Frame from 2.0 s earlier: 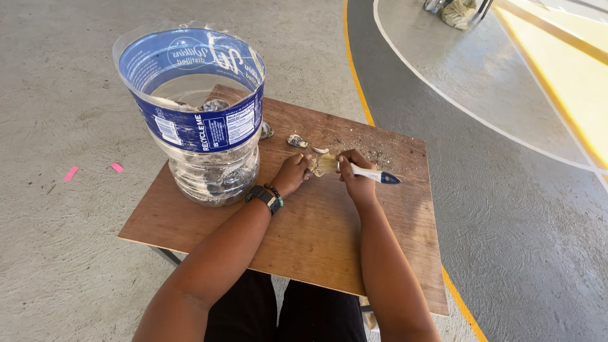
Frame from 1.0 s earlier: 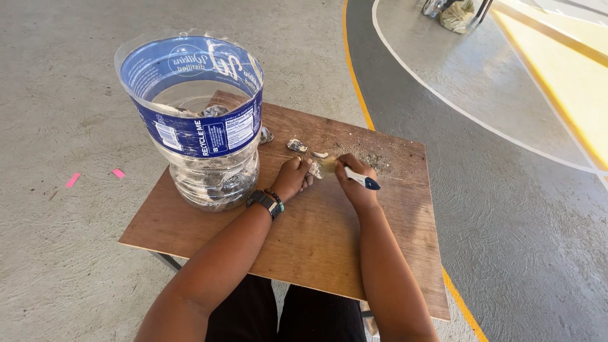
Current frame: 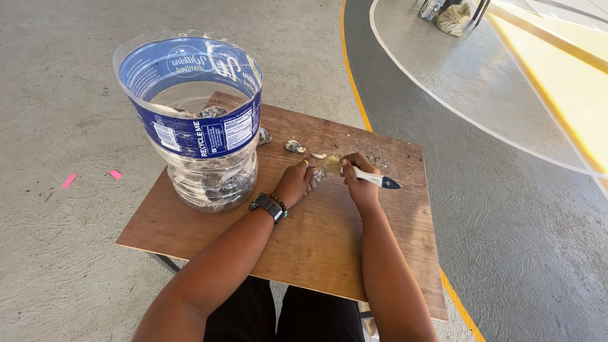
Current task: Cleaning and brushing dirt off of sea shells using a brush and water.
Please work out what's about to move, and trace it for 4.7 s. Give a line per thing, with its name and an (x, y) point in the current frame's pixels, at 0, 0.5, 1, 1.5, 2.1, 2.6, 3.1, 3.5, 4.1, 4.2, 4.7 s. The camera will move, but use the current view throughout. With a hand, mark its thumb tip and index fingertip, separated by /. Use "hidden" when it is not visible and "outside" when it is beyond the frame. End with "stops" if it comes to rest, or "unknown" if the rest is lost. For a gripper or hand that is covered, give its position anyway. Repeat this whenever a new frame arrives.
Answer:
white paintbrush with blue tip: (362, 175) (360, 176) (345, 180) (341, 181) (351, 175) (360, 171) (374, 171) (373, 171) (363, 174) (362, 171) (346, 175)
left hand: (316, 169)/(316, 163) (315, 168)/(315, 163) (311, 160)/(310, 174) (310, 160)/(307, 174) (310, 163)/(306, 176) (313, 162)/(307, 177) (312, 162)/(309, 176) (313, 162)/(309, 176) (316, 165)/(314, 171) (314, 164)/(313, 174) (320, 180)/(319, 177)
right hand: (345, 160)/(343, 162) (341, 161)/(339, 164) (328, 169)/(328, 171) (324, 170)/(326, 173) (332, 167)/(332, 168) (340, 161)/(339, 166) (356, 157)/(352, 162) (353, 158)/(350, 163) (348, 160)/(343, 166) (341, 161)/(338, 167) (330, 167)/(331, 167)

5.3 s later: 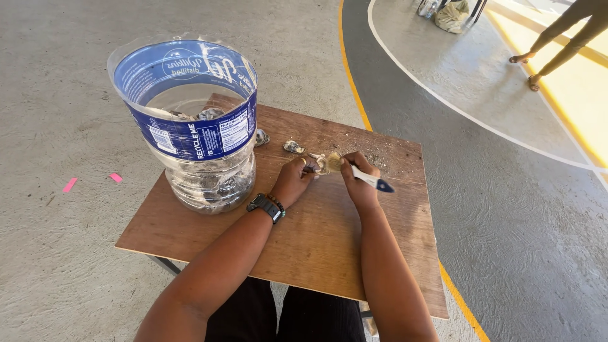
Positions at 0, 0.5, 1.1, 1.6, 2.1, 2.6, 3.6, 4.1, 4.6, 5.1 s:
white paintbrush with blue tip: (358, 174) (372, 174) (356, 172) (354, 172) (360, 170) (364, 171) (360, 176) (354, 174) (360, 173) (371, 171)
rough oyster shell: (320, 165) (316, 169) (317, 177) (318, 177) (320, 174) (316, 167) (320, 168) (320, 168) (324, 173) (325, 174)
left hand: (317, 174)/(317, 168) (312, 163)/(310, 170) (318, 170)/(314, 175) (316, 175)/(315, 178) (317, 175)/(315, 175) (311, 162)/(306, 171) (313, 164)/(313, 170) (313, 163)/(314, 170) (319, 169)/(318, 176) (318, 168)/(316, 177)
right hand: (343, 162)/(344, 163) (358, 155)/(352, 161) (339, 160)/(336, 164) (333, 162)/(333, 166) (342, 158)/(341, 162) (345, 157)/(344, 160) (342, 162)/(340, 165) (334, 164)/(334, 165) (338, 166)/(339, 166) (352, 159)/(352, 164)

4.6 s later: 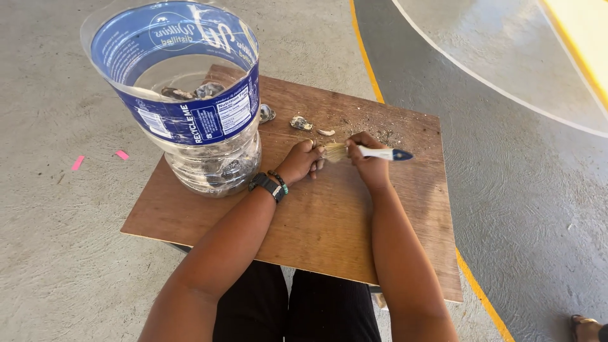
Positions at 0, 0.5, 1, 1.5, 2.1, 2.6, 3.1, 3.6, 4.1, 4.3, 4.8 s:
white paintbrush with blue tip: (368, 152) (380, 150) (387, 146) (390, 148) (366, 152) (375, 145) (381, 146) (379, 149) (371, 151) (374, 147) (381, 147)
left hand: (324, 148)/(323, 156) (323, 147)/(321, 157) (322, 146)/(323, 153) (322, 147)/(324, 153) (324, 153)/(324, 148) (323, 154)/(323, 150) (323, 152)/(322, 149) (323, 152)/(321, 147) (321, 151)/(321, 148) (322, 148)/(319, 147) (319, 146)/(318, 140)
right hand: (344, 145)/(345, 145) (359, 137)/(359, 142) (363, 135)/(363, 141) (369, 131)/(364, 137) (345, 139)/(344, 143) (354, 136)/(355, 141) (358, 134)/(357, 140) (358, 133)/(357, 138) (352, 136)/(351, 139) (353, 136)/(355, 140) (359, 132)/(360, 137)

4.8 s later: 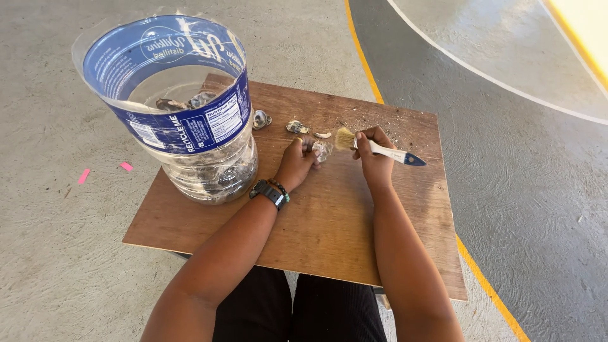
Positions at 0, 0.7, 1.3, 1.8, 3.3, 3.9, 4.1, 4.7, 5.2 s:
white paintbrush with blue tip: (378, 149) (360, 151) (374, 151) (373, 153) (372, 144) (375, 148) (362, 151) (373, 149) (370, 153)
left hand: (317, 150)/(316, 144) (320, 153)/(320, 145) (311, 145)/(316, 143) (313, 146)/(319, 148) (316, 148)/(319, 140) (319, 150)/(316, 138) (320, 150)/(322, 139) (315, 147)/(317, 131) (312, 145)/(312, 141)
right hand: (356, 135)/(357, 140) (338, 144)/(340, 145) (349, 141)/(350, 143) (350, 140)/(349, 143) (349, 136)/(350, 142) (353, 136)/(354, 141) (339, 143)/(341, 145) (354, 138)/(356, 141) (346, 141)/(346, 142)

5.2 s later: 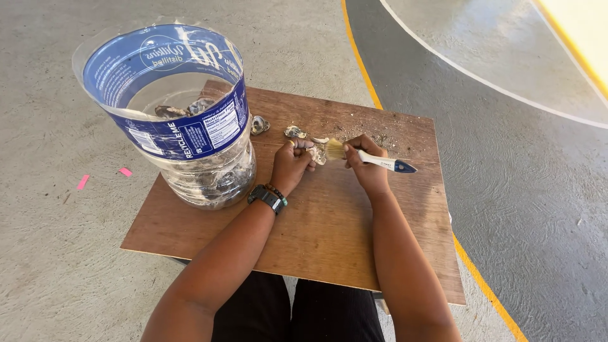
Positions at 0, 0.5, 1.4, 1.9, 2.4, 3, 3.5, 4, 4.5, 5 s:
white paintbrush with blue tip: (370, 158) (368, 157) (351, 162) (350, 162) (353, 160) (349, 163) (394, 151) (375, 151) stops
rough oyster shell: (318, 154) (318, 155) (318, 158) (314, 158) (314, 161) (314, 163) (323, 160) (325, 166) stops
left hand: (312, 151)/(311, 146) (314, 153)/(310, 148) (314, 151)/(313, 153) (309, 149)/(311, 154) (311, 149)/(313, 154) (314, 153)/(314, 158) (319, 154)/(322, 151) (324, 166)/(324, 154) stops
right hand: (345, 146)/(346, 147) (345, 145)/(345, 147) (333, 151)/(338, 151) (328, 159)/(331, 158) (328, 160)/(331, 162) (331, 156)/(333, 157) (380, 135)/(374, 142) (353, 145)/(355, 153) (349, 146)/(351, 154) (350, 144)/(350, 151)

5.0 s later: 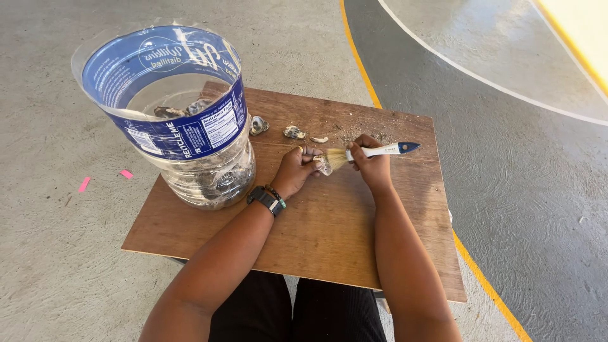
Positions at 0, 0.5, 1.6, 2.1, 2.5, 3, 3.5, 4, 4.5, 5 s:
white paintbrush with blue tip: (372, 152) (376, 152) (358, 163) (352, 159) (350, 161) (355, 157) (359, 159) stops
left hand: (320, 162)/(320, 154) (319, 158)/(322, 152) (316, 163)/(317, 156) (318, 161)/(312, 138) (315, 162)/(312, 139) (319, 161)/(314, 139) (309, 152)/(310, 151) stops
right hand: (349, 143)/(349, 150) (351, 144)/(354, 152) (338, 152)/(338, 156) (331, 154)/(334, 153) (329, 154)/(331, 155) (333, 151)/(335, 149) (337, 149)/(341, 149) (332, 161)/(334, 163) (334, 154)/(336, 154) (335, 151)/(337, 152)

